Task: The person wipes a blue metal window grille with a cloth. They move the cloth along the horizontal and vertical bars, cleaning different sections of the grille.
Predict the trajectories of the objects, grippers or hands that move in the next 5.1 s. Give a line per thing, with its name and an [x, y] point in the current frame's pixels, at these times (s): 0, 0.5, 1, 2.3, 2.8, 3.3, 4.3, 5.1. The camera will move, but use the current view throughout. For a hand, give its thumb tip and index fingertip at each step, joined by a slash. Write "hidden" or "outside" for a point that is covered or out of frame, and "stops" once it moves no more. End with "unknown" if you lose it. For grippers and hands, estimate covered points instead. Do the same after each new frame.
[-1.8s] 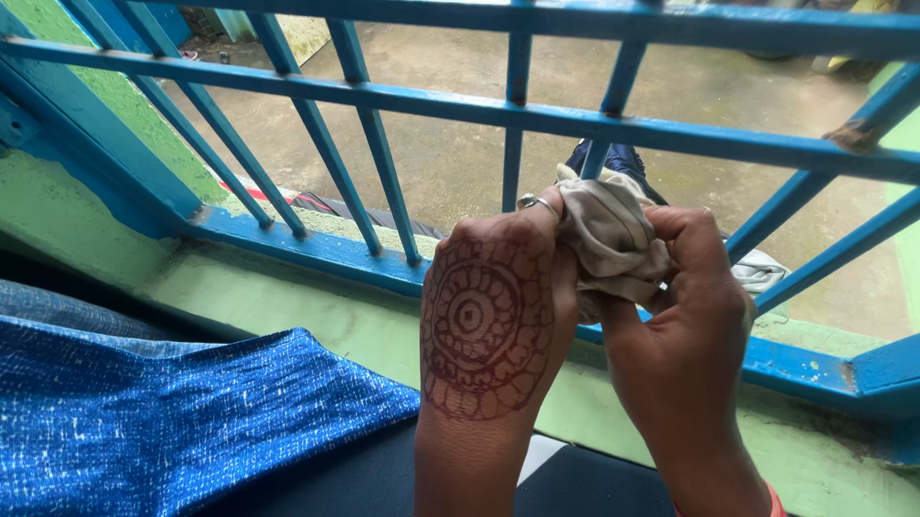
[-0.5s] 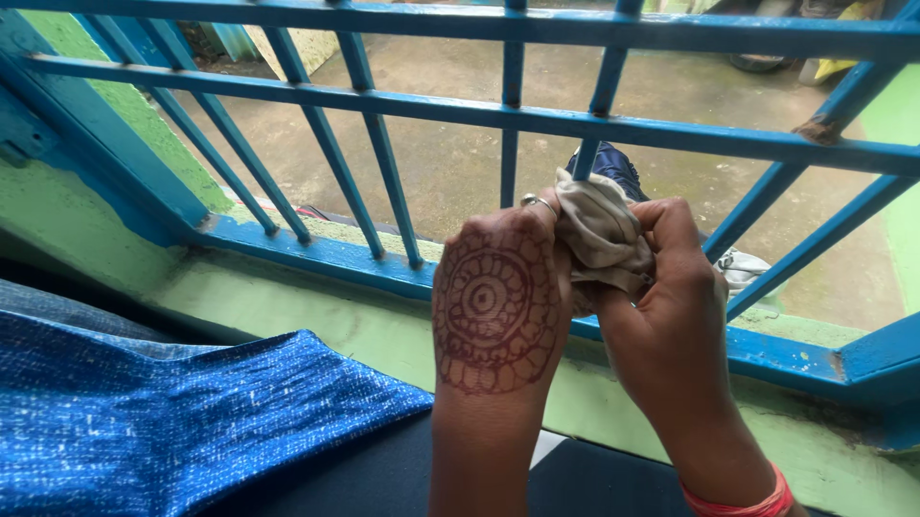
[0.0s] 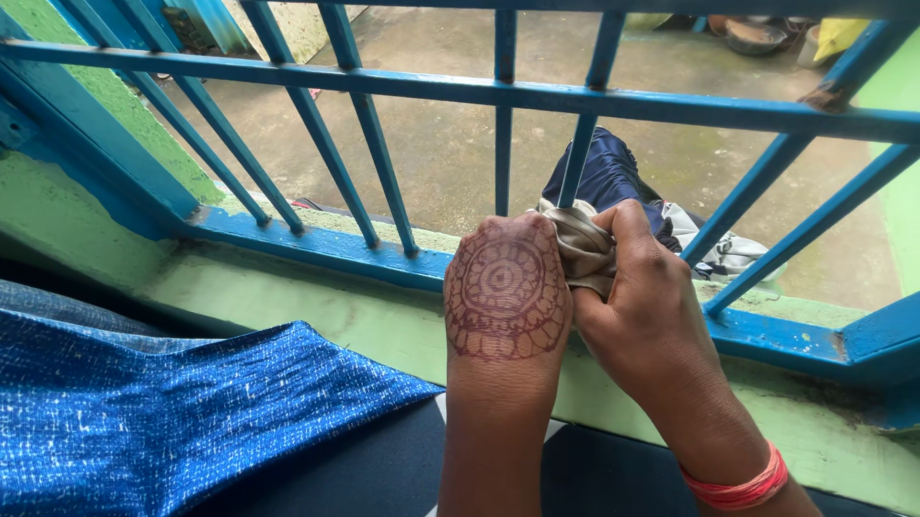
crumpled grey-white cloth: [579, 244] [603, 212] [577, 239] [586, 237] [593, 232] [568, 199] [553, 209] [540, 202]
left hand: [559, 281]/[539, 229] [571, 218]/[554, 227] [568, 278]/[539, 214] [575, 267]/[550, 216] [578, 255]/[558, 221] [539, 192]/[527, 183] [538, 228]/[526, 192] [523, 221]/[513, 174]
right hand: [567, 273]/[592, 242] [585, 243]/[615, 218] [566, 266]/[590, 227] [559, 258]/[592, 235] [563, 249]/[600, 220] [546, 215]/[583, 178] [543, 242]/[562, 204] [528, 229]/[545, 195]

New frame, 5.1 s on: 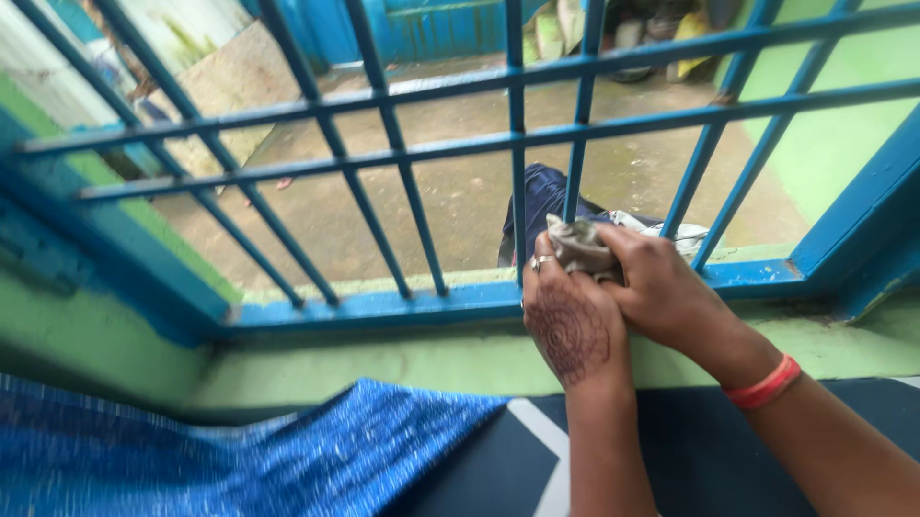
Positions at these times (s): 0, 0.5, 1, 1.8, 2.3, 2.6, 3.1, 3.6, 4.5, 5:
crumpled grey-white cloth: [579, 248] [565, 248] [571, 240] [569, 276] [574, 283] [591, 270] [671, 195] hidden hidden hidden
left hand: [573, 267]/[546, 232] [552, 263]/[531, 234] [565, 248]/[541, 225] [556, 288]/[545, 280] [564, 296]/[556, 285] [580, 287]/[575, 269] [641, 238]/[615, 225] unknown
right hand: [579, 272]/[579, 242] [553, 270]/[557, 247] [588, 260]/[570, 216] [608, 289]/[591, 236] [607, 295]/[586, 248] [628, 282]/[601, 237] [756, 203]/[714, 154] unknown

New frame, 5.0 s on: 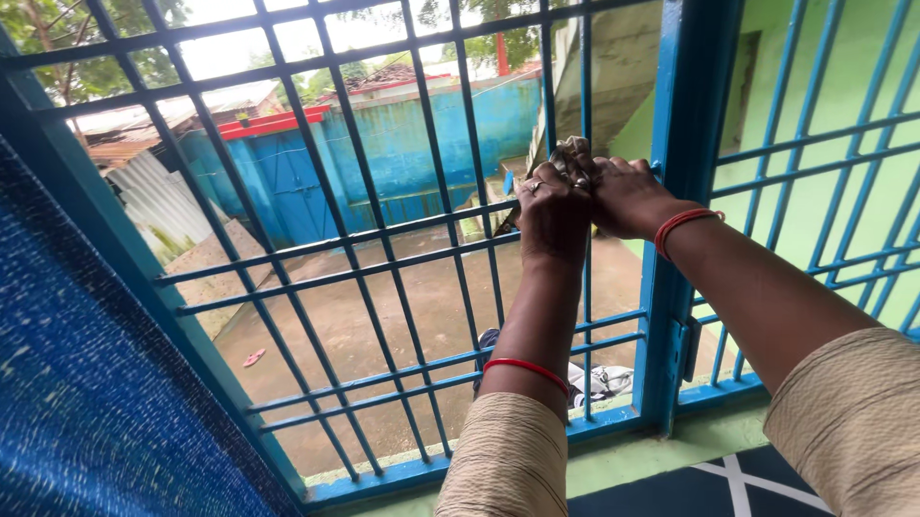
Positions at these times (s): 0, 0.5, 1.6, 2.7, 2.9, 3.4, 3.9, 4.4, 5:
crumpled grey-white cloth: [574, 164] [566, 166] [590, 156] [506, 189] [497, 196] [487, 205] [417, 221] [367, 251] [252, 276]
left hand: [559, 194]/[553, 171] [561, 188]/[556, 165] [556, 189]/[557, 158] [491, 228]/[486, 197] [480, 224]/[473, 209] [473, 230]/[458, 215] [407, 255]/[395, 237] [358, 273]/[341, 256] [245, 299]/[240, 285]
right hand: [579, 205]/[580, 172] [582, 203]/[574, 169] [592, 196]/[589, 148] [532, 214]/[513, 200] [524, 217]/[509, 203] [510, 228]/[497, 210] [442, 241]/[427, 222] [405, 265]/[379, 250] [300, 291]/[264, 274]

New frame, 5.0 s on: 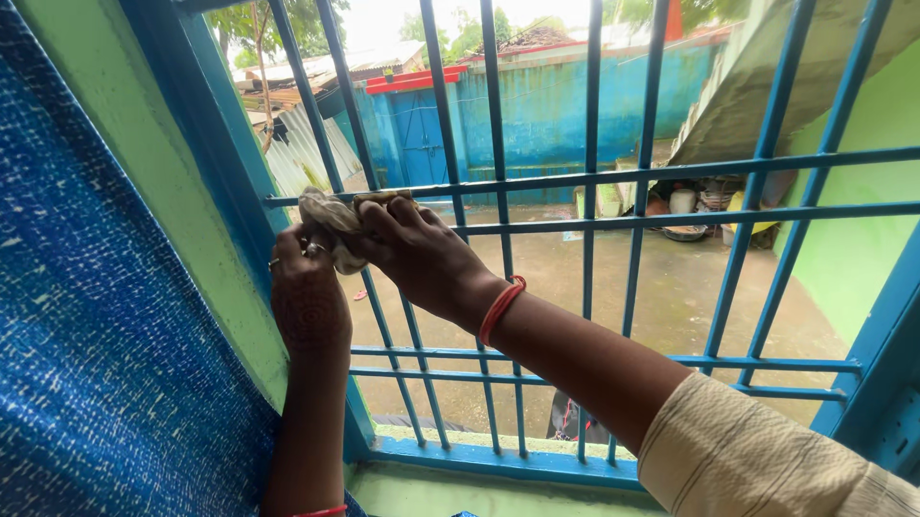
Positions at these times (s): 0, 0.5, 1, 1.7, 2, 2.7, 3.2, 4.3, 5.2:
crumpled grey-white cloth: [335, 225] [370, 230] [478, 215] [626, 215] [690, 208] [700, 266] [684, 321] [701, 296] [715, 266]
left hand: [326, 249]/[323, 233] [369, 257]/[345, 223] [480, 249]/[455, 217] [627, 242]/[611, 204] [693, 241]/[674, 200] [688, 309]/[684, 300] [674, 357]/[678, 340] [677, 328]/[680, 312] [688, 294]/[707, 265]
right hand: [379, 252]/[343, 226] [393, 266]/[380, 242] [500, 255]/[486, 237] [651, 256]/[628, 233] [715, 252]/[686, 234] [725, 317]/[703, 303] [708, 373]/[692, 352] [720, 341]/[705, 310] [707, 321]/[708, 292]

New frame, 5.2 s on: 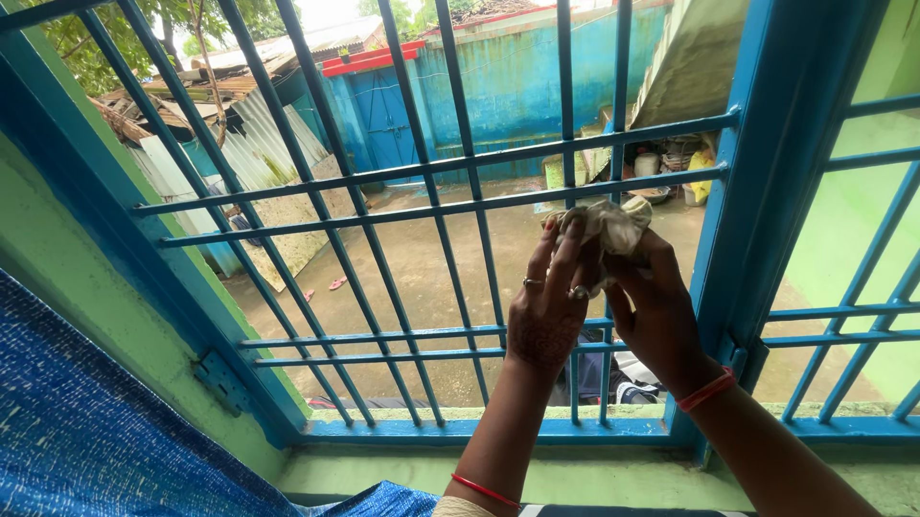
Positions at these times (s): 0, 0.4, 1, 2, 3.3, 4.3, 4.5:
crumpled grey-white cloth: [602, 231] [612, 272] [610, 294] [601, 305] [604, 306] stops
left hand: [583, 259]/[591, 230] [581, 298]/[598, 269] [585, 318]/[596, 292] [588, 334]/[592, 300] [592, 334]/[586, 302] [593, 340]/[596, 307] [596, 336]/[600, 303]
right hand: [602, 281]/[599, 255] [615, 320]/[609, 299] [619, 335]/[615, 313] [606, 339]/[608, 307] [613, 331]/[615, 313] stops

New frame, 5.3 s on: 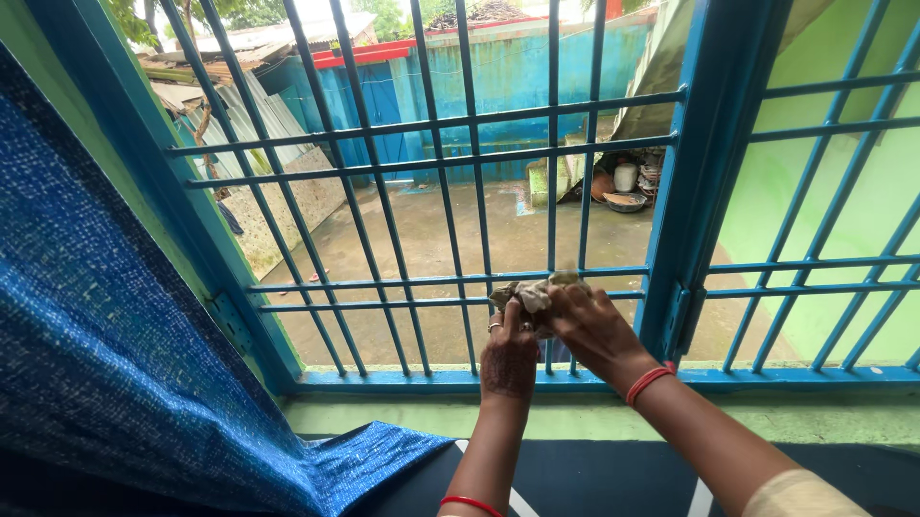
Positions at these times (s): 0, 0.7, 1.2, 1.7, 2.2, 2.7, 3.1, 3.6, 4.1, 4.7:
crumpled grey-white cloth: [532, 299] [523, 310] [529, 304] [541, 323] [535, 341] [530, 351] [560, 342] [570, 355] stops
left hand: [525, 327]/[525, 310] [521, 325]/[522, 319] [521, 328]/[524, 320] [534, 351]/[531, 330] [526, 358]/[525, 338] [518, 364]/[519, 342] [558, 359]/[547, 337] [570, 383]/[565, 356] [559, 382]/[554, 354] [556, 371]/[557, 353]
right hand: [559, 315]/[550, 304] [538, 317]/[540, 308] [548, 318]/[550, 303] [560, 342]/[563, 327] [550, 367]/[543, 347] [541, 369]/[538, 358] [569, 354]/[573, 336] [582, 364]/[576, 344] [577, 357]/[572, 343] [572, 363]/[572, 340]

